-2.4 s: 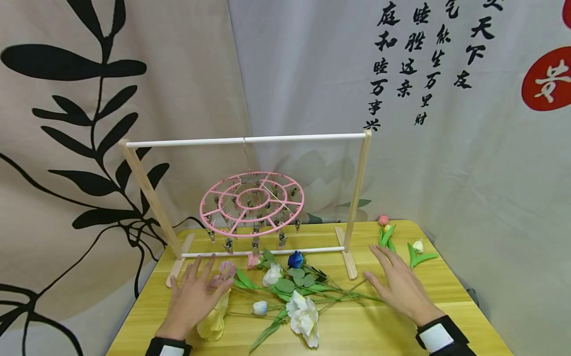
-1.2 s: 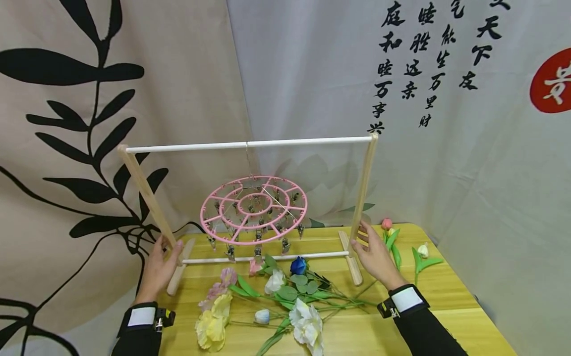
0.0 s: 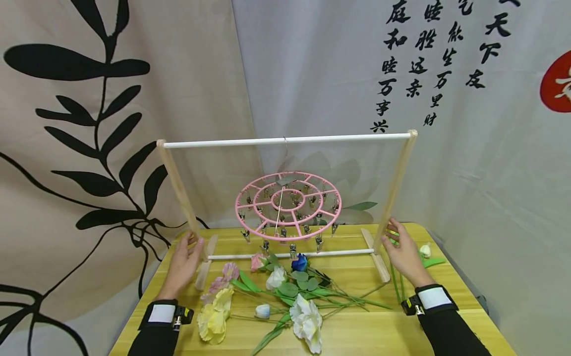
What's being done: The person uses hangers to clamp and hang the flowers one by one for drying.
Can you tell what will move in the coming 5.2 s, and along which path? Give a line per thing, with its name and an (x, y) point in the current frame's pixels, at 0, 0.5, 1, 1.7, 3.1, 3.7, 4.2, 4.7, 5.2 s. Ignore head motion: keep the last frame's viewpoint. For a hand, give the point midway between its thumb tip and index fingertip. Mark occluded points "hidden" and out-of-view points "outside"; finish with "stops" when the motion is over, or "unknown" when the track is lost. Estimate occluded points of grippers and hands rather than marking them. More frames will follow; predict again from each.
wooden rack with white bars: (287, 140) (300, 140) stops
round pink clip hanger: (288, 203) (299, 202) stops
pale blue tulip: (264, 311) (264, 311) (264, 311) (264, 311) hidden (260, 310) (264, 305) (272, 296) (309, 279)
left hand: (194, 234) (202, 234) (204, 236) (204, 241) (293, 311) (330, 324) (318, 326) (314, 321) (309, 306)
right hand: (383, 227) (391, 226) (394, 229) (394, 241) (347, 303) (348, 302) (350, 287) (350, 270) (361, 261)

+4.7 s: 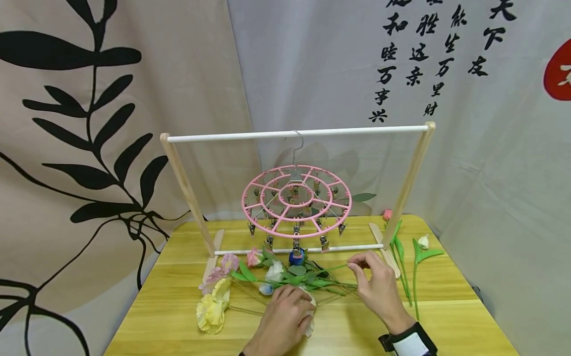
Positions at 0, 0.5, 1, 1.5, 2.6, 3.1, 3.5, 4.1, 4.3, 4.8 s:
pale blue tulip: (268, 289) (304, 273) (308, 269) (308, 268) (298, 275) (296, 278) (298, 280) stops
left hand: (310, 313) (305, 298) (301, 272) (304, 270) (293, 263) (292, 264) (294, 265) stops
right hand: (346, 263) (357, 255) (359, 253) (355, 250) (309, 247) (297, 248) stops

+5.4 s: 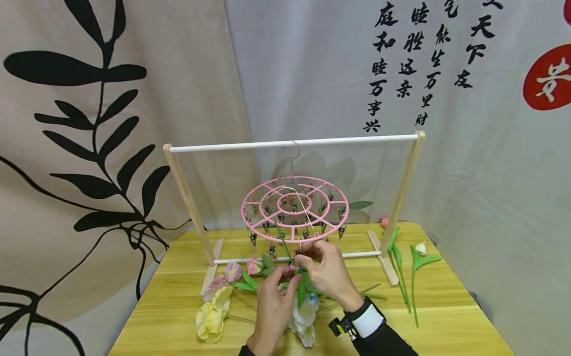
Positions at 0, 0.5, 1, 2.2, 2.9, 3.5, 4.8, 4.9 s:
pale blue tulip: (303, 284) (302, 286) (298, 287) (277, 280) (263, 264) stops
left hand: (297, 272) (295, 274) (291, 272) (266, 269) (273, 286) (309, 302) (302, 294) (300, 293)
right hand: (291, 255) (287, 254) (284, 253) (320, 285) (325, 310) (319, 304) (323, 284) (326, 283)

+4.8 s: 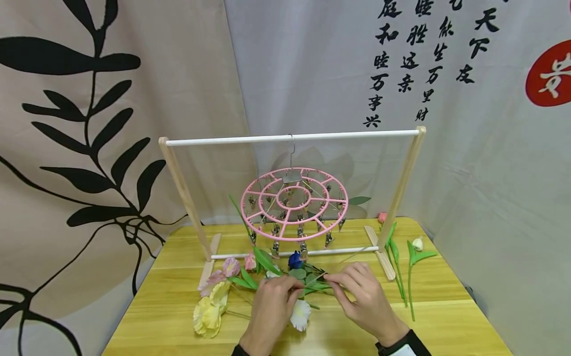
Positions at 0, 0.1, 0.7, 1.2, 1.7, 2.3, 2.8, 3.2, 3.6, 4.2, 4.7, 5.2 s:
large white flower: (300, 313) (301, 313) (299, 305) (293, 297) (296, 293) (299, 293) (301, 296) (300, 296) (301, 296) (287, 288) (268, 279) (262, 277)
left hand: (300, 290) (298, 289) (285, 282) (278, 276) (281, 270) (284, 272) (287, 271) (287, 272) (285, 271) (270, 264) (251, 255) (245, 253)
right hand: (323, 281) (326, 280) (303, 263) (279, 254) (276, 253) (282, 252) (280, 252) (280, 252) (281, 250) (289, 264) (312, 275) (333, 282)

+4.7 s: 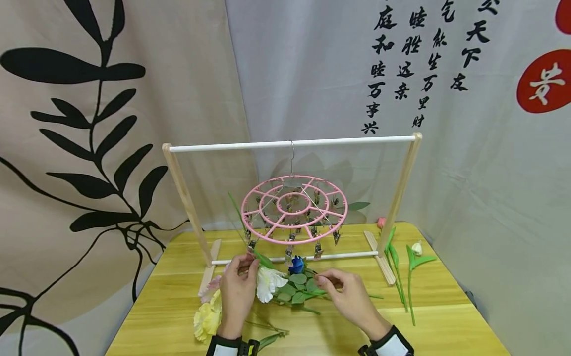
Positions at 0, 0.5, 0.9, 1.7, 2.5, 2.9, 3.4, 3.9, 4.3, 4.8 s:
large white flower: (269, 283) (264, 279) (266, 272) (263, 262) stops
blue rose: (297, 265) (297, 265) (297, 265) (297, 260) (279, 266) (288, 285) (294, 299) (294, 313) (298, 311) (305, 309)
left hand: (252, 259) (246, 257) (244, 264) (268, 280) (301, 284) (304, 290) (303, 293) (298, 289) (293, 285) (295, 281)
right hand: (313, 279) (334, 286) (343, 289) (345, 289) (336, 284) (329, 284) (322, 282) (323, 260) (314, 251) (303, 251)

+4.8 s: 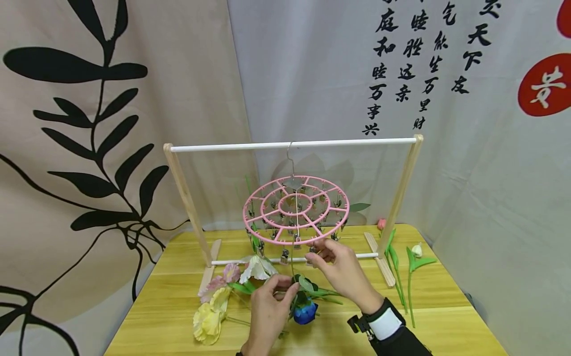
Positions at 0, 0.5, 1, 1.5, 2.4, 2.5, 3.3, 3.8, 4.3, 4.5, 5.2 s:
blue rose: (304, 311) (308, 309) (309, 309) (313, 306) (314, 307) (310, 306) (286, 291) (278, 289) (270, 293) stops
lilac-pink tulip: (244, 287) (244, 287) (244, 287) (244, 287) (244, 287) (244, 287) (244, 287) (244, 287) (244, 287) (244, 287) (257, 284)
left hand: (295, 282) (298, 281) (299, 279) (304, 276) (302, 277) (301, 276) (274, 268) (261, 266) (250, 270) (246, 275) (274, 304)
right hand: (303, 252) (300, 254) (301, 252) (298, 253) (296, 254) (297, 253) (310, 278) (316, 300) (304, 316) (304, 316) (312, 311)

